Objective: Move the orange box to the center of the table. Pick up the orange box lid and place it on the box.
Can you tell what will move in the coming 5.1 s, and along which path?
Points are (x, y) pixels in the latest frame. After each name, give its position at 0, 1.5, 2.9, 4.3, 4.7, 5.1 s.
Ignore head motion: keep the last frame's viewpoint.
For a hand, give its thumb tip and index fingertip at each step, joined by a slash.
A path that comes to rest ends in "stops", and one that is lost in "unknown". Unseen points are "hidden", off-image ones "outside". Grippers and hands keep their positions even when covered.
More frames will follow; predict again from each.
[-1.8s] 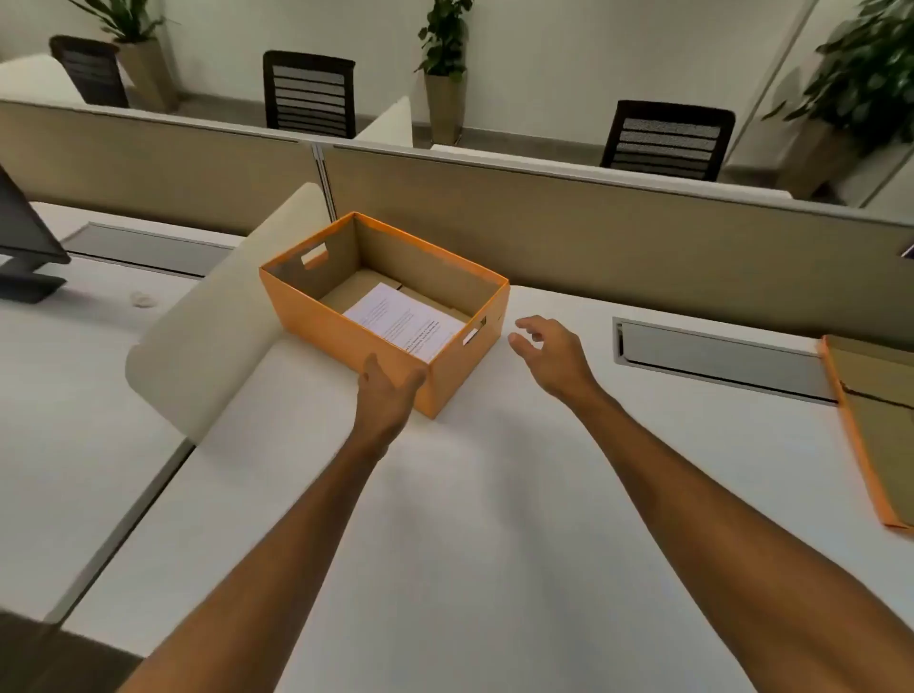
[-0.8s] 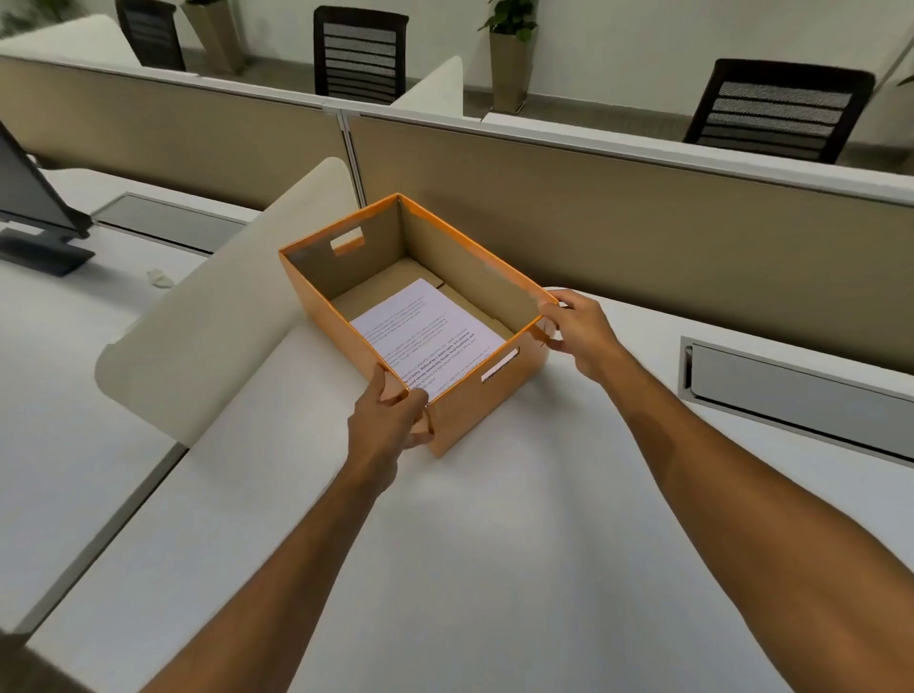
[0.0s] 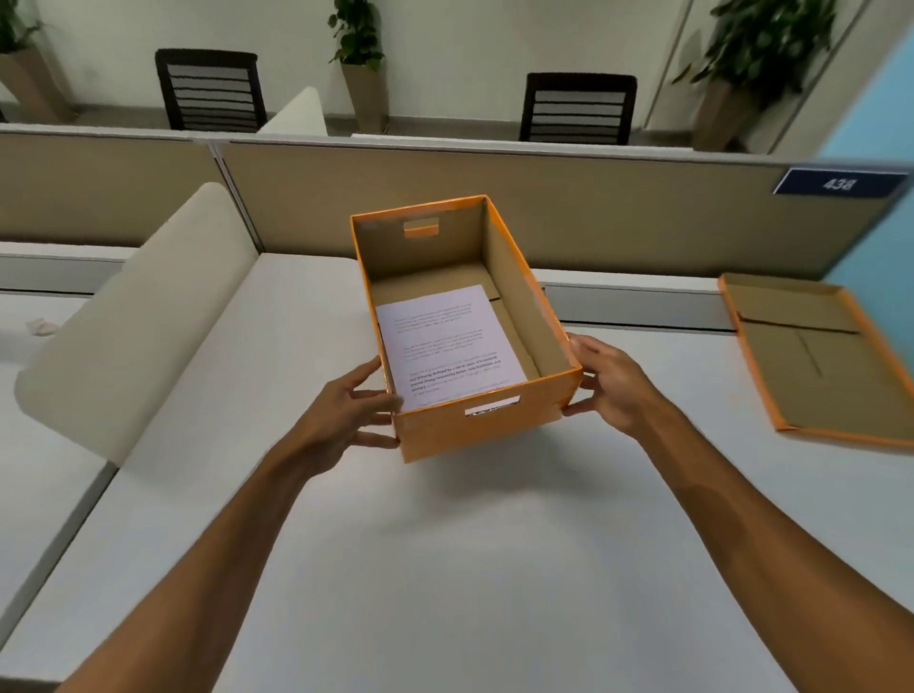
orange cardboard box: (457, 332) (593, 471) (553, 463) stops
orange box lid: (817, 357) (817, 357) (817, 357) (779, 367) (773, 359) (773, 326)
left hand: (402, 397)/(384, 356) (540, 539)/(528, 501) (861, 435)/(837, 400) (787, 413)/(773, 403) (819, 409)/(815, 393) (835, 405)/(814, 379)
right hand: (573, 339)/(553, 336) (768, 571)/(746, 551) outside outside outside outside

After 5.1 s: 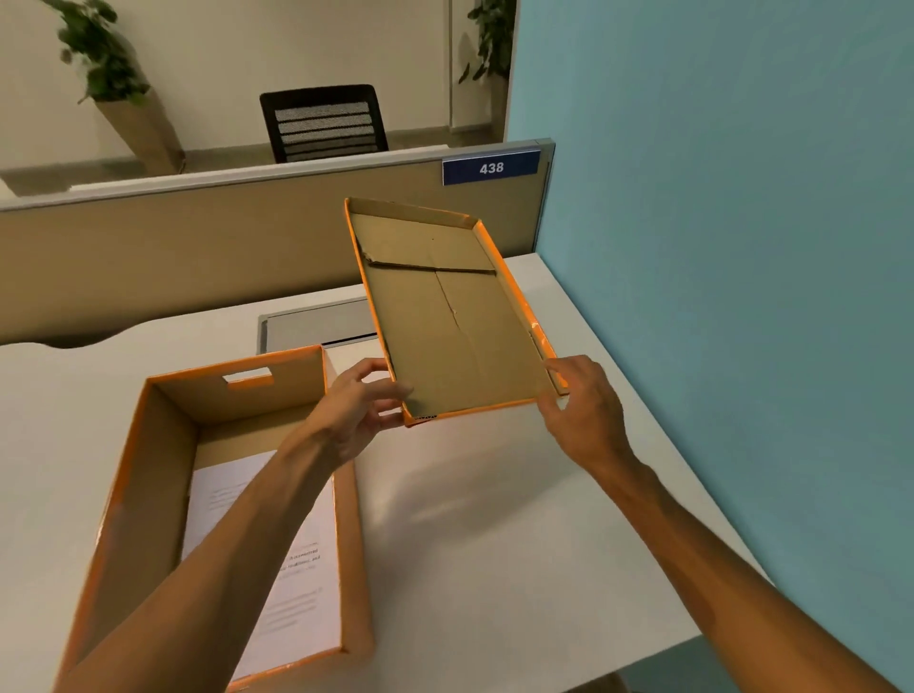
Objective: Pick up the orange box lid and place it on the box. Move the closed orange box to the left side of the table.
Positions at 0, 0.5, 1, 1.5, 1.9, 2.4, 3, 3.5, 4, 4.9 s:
orange box lid: (450, 312) (380, 352) (298, 308) (362, 318) (292, 282) (256, 319) (204, 421) (179, 500) (205, 522) (220, 512)
left hand: (413, 394)/(407, 371) (346, 430)/(335, 409) (308, 403)/(330, 397) (357, 454)/(349, 427) (252, 437)/(240, 403) (135, 448)/(123, 403) (36, 556)/(25, 512) (29, 613)/(42, 575) (66, 617)/(85, 588) (96, 532)/(108, 507)
right hand: (540, 394)/(547, 366) (398, 458)/(399, 428) (359, 444)/(391, 417) (443, 413)/(475, 360) (494, 353)/(497, 330) (419, 385)/(431, 368) (343, 468)/(363, 423) (290, 514)/(320, 492) (309, 532)/(329, 511) (311, 475)/(314, 474)

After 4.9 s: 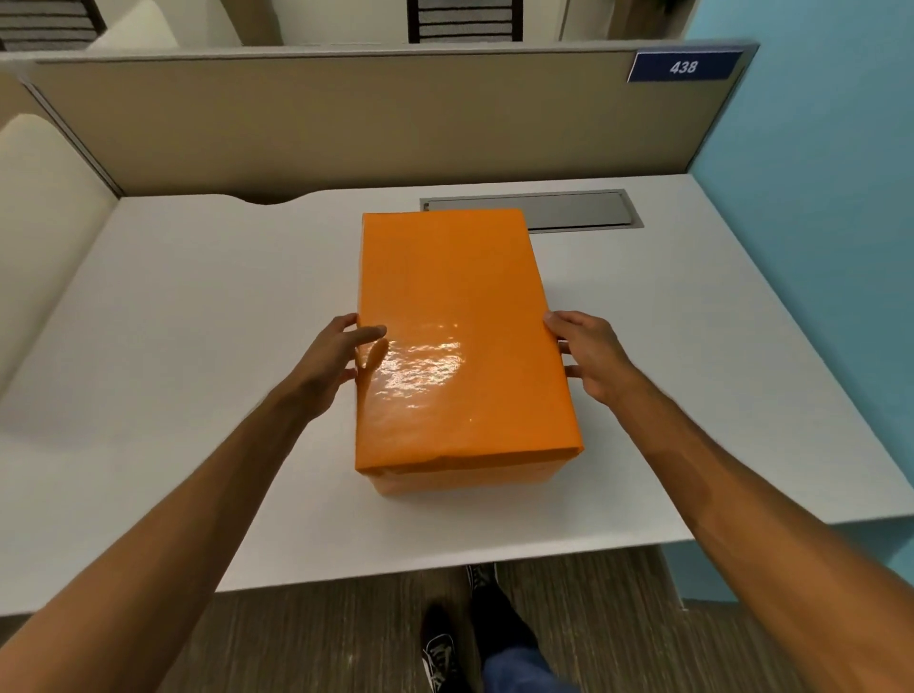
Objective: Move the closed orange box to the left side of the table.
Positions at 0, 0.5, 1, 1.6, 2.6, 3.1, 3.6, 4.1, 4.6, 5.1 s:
orange cardboard box: (468, 477) hidden hidden hidden (474, 462) (466, 485) (438, 455) (326, 419) (104, 367) (8, 314)
orange box lid: (457, 334) (457, 336) (459, 342) (459, 337) (459, 332) (459, 334) (424, 309) (309, 281) (138, 251) (83, 219)
left hand: (383, 323)/(370, 314) (375, 232)/(375, 250) (379, 226)/(372, 248) (378, 260)/(365, 250) (383, 320)/(364, 305) (403, 378)/(369, 341) (368, 355)/(335, 318) (252, 336)/(216, 303) (73, 308)/(50, 275) (16, 264)/(10, 238)
right hand: (548, 312)/(540, 316) (525, 228)/(516, 244) (518, 221)/(516, 233) (523, 243)/(514, 251) (536, 303)/(543, 289) (533, 370)/(553, 334) (501, 347)/(520, 306) (391, 305)/(412, 266) (207, 277)/(253, 246) (128, 255)/(189, 229)

